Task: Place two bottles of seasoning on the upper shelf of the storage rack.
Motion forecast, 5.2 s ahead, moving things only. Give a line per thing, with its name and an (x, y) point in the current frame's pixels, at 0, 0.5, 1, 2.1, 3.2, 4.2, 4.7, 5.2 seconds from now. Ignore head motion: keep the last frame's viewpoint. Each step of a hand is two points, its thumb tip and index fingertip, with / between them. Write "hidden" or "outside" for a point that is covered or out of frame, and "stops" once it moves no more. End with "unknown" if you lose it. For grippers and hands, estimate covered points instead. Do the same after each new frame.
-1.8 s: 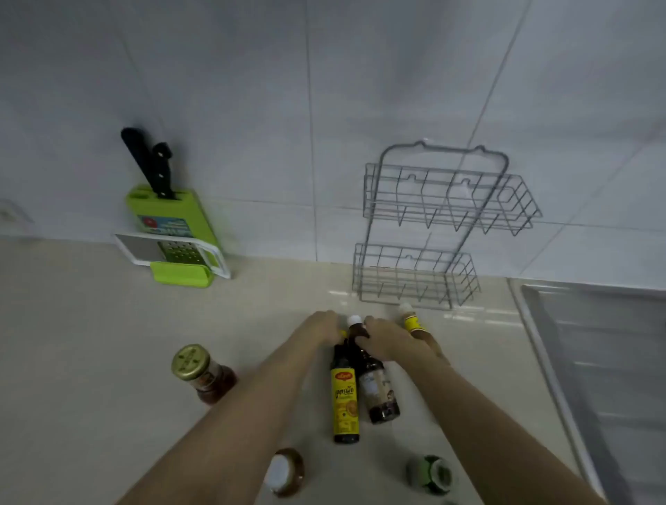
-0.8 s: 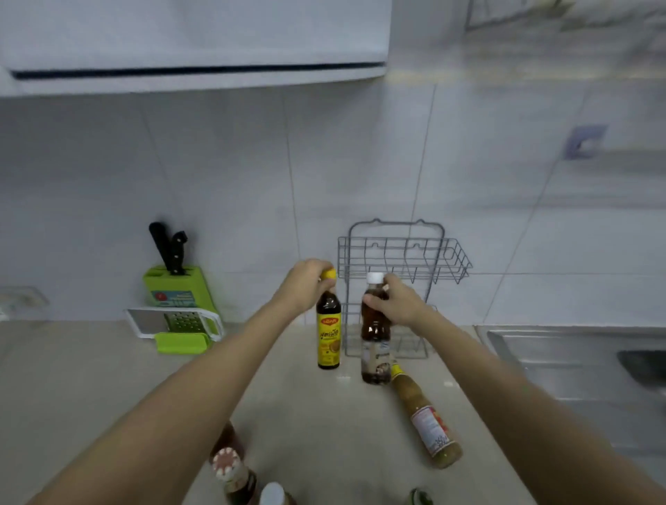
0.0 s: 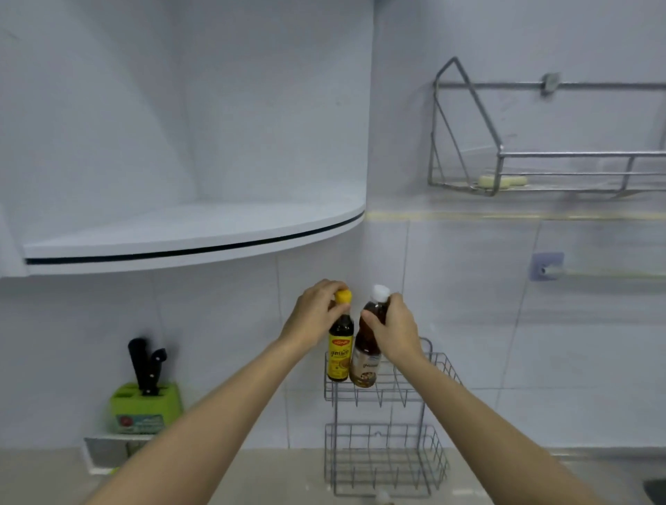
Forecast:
dark Maggi bottle with yellow cap: (340, 340) (337, 362) stops
dark brown sauce bottle with white cap: (369, 339) (363, 359) stops
tall tan sauce bottle: outside outside outside outside (428, 340) (393, 349) stops
left hand: (350, 304)/(349, 289) (345, 327)/(343, 309) (302, 374)/(305, 343) (349, 395)/(345, 368) (346, 395)/(344, 376) (341, 390)/(338, 367) (342, 394)/(333, 368) (224, 459)/(225, 448)
right hand: (364, 310)/(380, 307) (353, 334)/(369, 327) (414, 342)/(415, 346) outside (429, 295)/(438, 305) (384, 341)/(393, 329) (386, 346)/(393, 339) (293, 455)/(303, 465)

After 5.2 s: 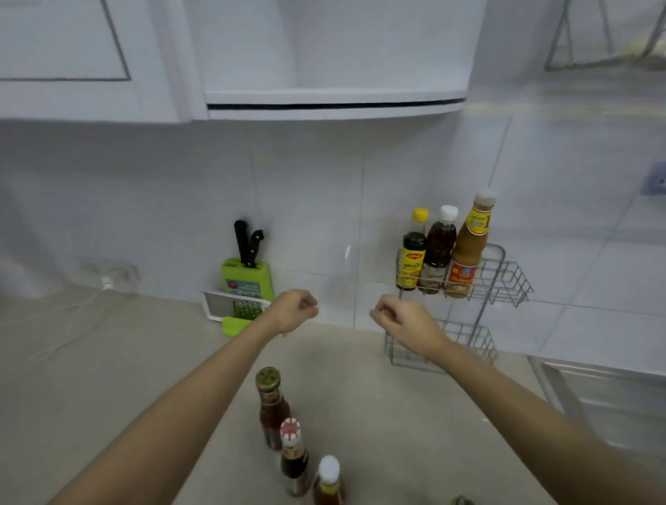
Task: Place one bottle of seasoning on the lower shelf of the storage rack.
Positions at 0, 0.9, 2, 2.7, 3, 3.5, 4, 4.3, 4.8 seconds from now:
red sauce bottle with gold cap: (274, 411) (307, 374) (445, 335) (443, 352) (437, 350) (449, 336) (438, 323) (412, 317) (399, 320)
left hand: (314, 312)/(313, 307) (325, 355)/(320, 346) (485, 291)/(474, 290) (482, 316)/(477, 311) (465, 314)/(463, 310) (383, 342)/(382, 345) (383, 349)/(379, 332) (387, 348)/(394, 335) (393, 341)/(394, 332)
right hand: (373, 311)/(380, 320) (313, 336)/(316, 317) (467, 253)/(478, 254) (473, 281)/(477, 280) (447, 282)/(457, 289) (500, 323)/(497, 335) (468, 317)/(471, 317) (427, 303)/(430, 300) (399, 300)/(404, 301)

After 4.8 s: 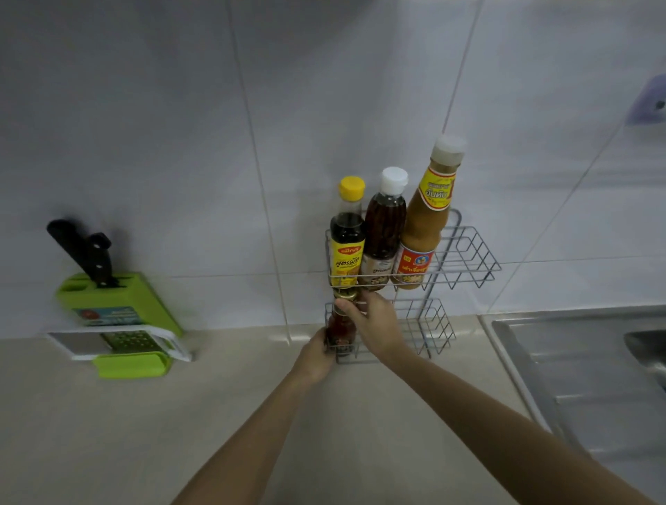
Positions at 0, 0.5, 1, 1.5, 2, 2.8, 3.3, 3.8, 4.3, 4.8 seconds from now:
dark sauce bottle with red and white cap: outside outside outside outside outside (340, 411) (356, 398) (365, 381) (363, 373) (402, 376)
left hand: (337, 345)/(338, 328) (334, 343)/(337, 333) (287, 377)/(291, 363) outside outside/(247, 501) (362, 426)/(361, 376) (376, 401)/(374, 356) (362, 367)/(375, 336) (366, 356)/(383, 329) (403, 357)/(415, 332)
right hand: (339, 299)/(345, 296) (338, 325)/(349, 307) (332, 392)/(338, 374) outside outside/(240, 476) (366, 365)/(350, 337) (374, 339)/(360, 321) (342, 293)/(336, 293) (357, 263)/(362, 285) (370, 264)/(403, 283)

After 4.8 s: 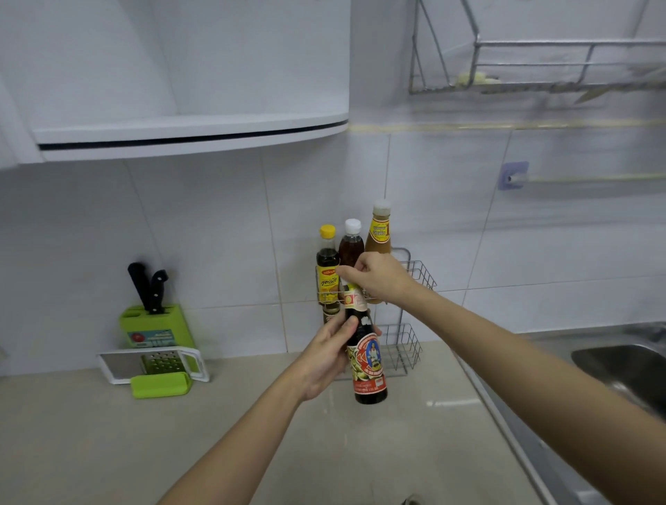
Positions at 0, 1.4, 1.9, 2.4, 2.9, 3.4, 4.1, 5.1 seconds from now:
orange chili sauce bottle with yellow label: outside outside outside outside outside outside (300, 489) (385, 332)
left hand: (358, 320)/(368, 312) (335, 372)/(328, 362) (330, 368)/(328, 361) (324, 373)/(321, 371) (273, 457)/(279, 455) outside (308, 479)/(316, 449) (378, 308)/(391, 310)
right hand: (336, 266)/(357, 279) (365, 322)/(371, 319) (348, 325)/(356, 321) (364, 348)/(373, 342) (323, 437)/(325, 442) outside (293, 429)/(296, 414) (372, 264)/(362, 263)

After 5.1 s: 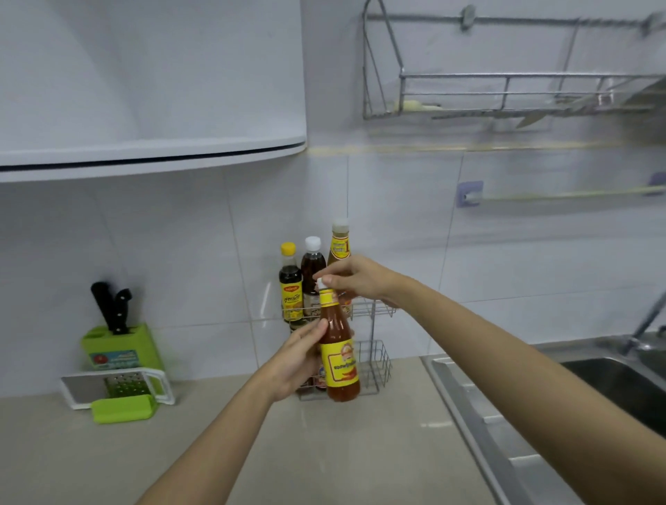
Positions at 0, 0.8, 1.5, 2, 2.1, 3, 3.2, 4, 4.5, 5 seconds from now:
orange chili sauce bottle with yellow label: (337, 347) (352, 346) (379, 338) (352, 338) (348, 340) (337, 341) (343, 368) stops
small green-labelled bottle: outside outside outside outside outside outside outside outside outside (364, 430)
green bottle cap: hidden hidden hidden hidden hidden hidden hidden outside (391, 499) (371, 382)
left hand: (329, 323)/(345, 325) (353, 322)/(361, 325) (294, 386)/(294, 392) (297, 382)/(294, 376) (297, 380)/(292, 372) (306, 393)/(293, 385) (308, 424)/(300, 400) outside outside (377, 443)/(369, 423)
right hand: (322, 280)/(316, 278) (347, 297)/(346, 305) (397, 320)/(401, 336) (362, 335)/(367, 340) (357, 339)/(361, 341) (345, 361)/(359, 351) (365, 386)/(376, 373) outside outside/(392, 503) (374, 392)/(369, 367)

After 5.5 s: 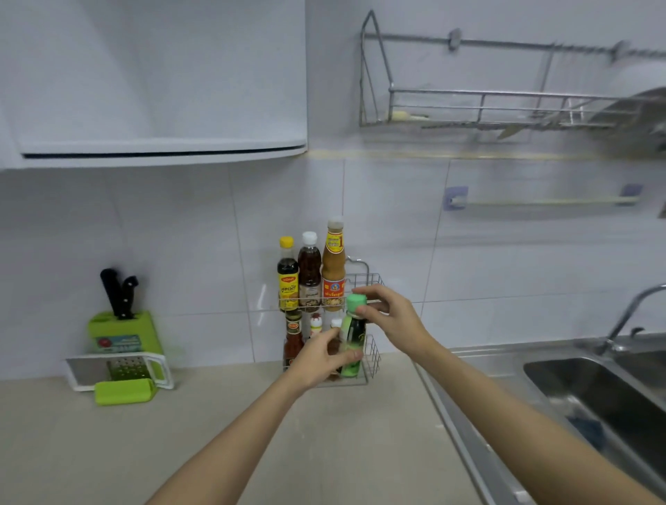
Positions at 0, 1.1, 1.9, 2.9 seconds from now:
small green-labelled bottle: (352, 342) (358, 329) (354, 326) (359, 323)
green bottle cap: (356, 302) (357, 289) (353, 288) (359, 288)
left hand: (364, 352)/(358, 337) (367, 338)/(362, 331) (364, 331)/(361, 327) (368, 330)/(364, 330)
right hand: (359, 309)/(355, 294) (349, 289)/(359, 282) (348, 281)/(342, 279) (351, 301)/(351, 297)

